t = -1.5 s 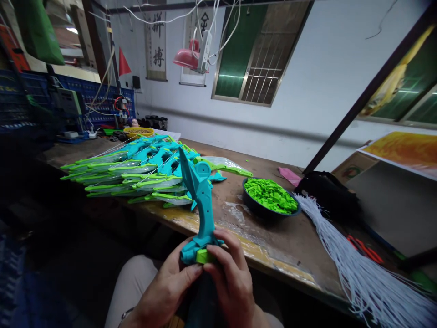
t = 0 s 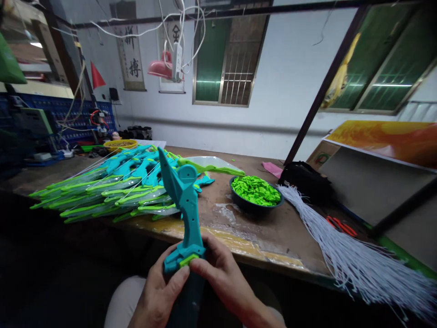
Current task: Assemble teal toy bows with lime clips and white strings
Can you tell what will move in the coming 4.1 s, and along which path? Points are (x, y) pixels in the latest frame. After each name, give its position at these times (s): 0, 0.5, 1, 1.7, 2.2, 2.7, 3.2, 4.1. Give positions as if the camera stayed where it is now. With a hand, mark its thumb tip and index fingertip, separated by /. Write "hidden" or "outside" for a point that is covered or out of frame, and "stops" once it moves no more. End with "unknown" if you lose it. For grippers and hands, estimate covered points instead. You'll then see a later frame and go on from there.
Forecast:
teal toy bow: (192, 239) (178, 227) (166, 218) (162, 224) (157, 233) (152, 238) (153, 242) (151, 251)
lime green clip: (188, 261) (177, 243) (168, 229) hidden hidden hidden hidden hidden
lime green clip: hidden hidden hidden (188, 227) (182, 233) (167, 236) (170, 242) (169, 254)
right hand: (188, 263)/(188, 245) (196, 219)/(196, 218) (250, 190)/(253, 191) (186, 226)/(186, 215) (183, 234)/(181, 225) (179, 257)/(169, 246) (175, 252)/(169, 250) (164, 256)/(171, 223)

